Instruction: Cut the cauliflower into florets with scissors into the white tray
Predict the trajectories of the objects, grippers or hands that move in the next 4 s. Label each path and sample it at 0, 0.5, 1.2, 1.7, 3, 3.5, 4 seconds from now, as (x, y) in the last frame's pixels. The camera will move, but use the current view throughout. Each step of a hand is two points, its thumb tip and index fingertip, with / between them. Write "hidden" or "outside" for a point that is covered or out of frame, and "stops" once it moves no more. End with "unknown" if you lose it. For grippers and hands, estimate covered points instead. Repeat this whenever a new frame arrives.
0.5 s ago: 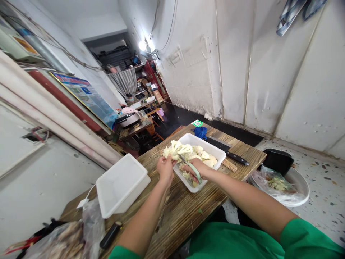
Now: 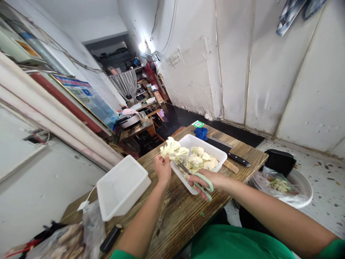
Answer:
scissors with pale green handles: (193, 177) (189, 168) (188, 166) (193, 170) stops
left hand: (167, 154)/(164, 155) (168, 153)/(164, 155) (173, 155)/(170, 159) (165, 155)/(164, 157) (170, 162)/(166, 159) (170, 159)/(166, 159) (169, 157)/(166, 159)
right hand: (184, 176)/(192, 184) (183, 162)/(185, 173) (178, 161)/(182, 172) (185, 166)/(190, 178) (178, 169)/(190, 178) stops

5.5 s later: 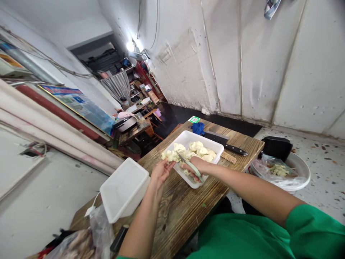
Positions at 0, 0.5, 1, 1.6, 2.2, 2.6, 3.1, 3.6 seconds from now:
left hand: (168, 158)/(168, 157) (165, 155)/(162, 153) (169, 163)/(167, 156) (166, 165)/(169, 158) (170, 170)/(177, 165) (171, 171)/(179, 167) (164, 161)/(164, 156) (168, 157)/(164, 158)
right hand: (176, 166)/(187, 171) (180, 165)/(188, 175) (179, 167)/(191, 171) (183, 169)/(195, 173) (183, 167)/(194, 172) (184, 171)/(198, 173) (188, 159)/(193, 171) (183, 158)/(189, 168)

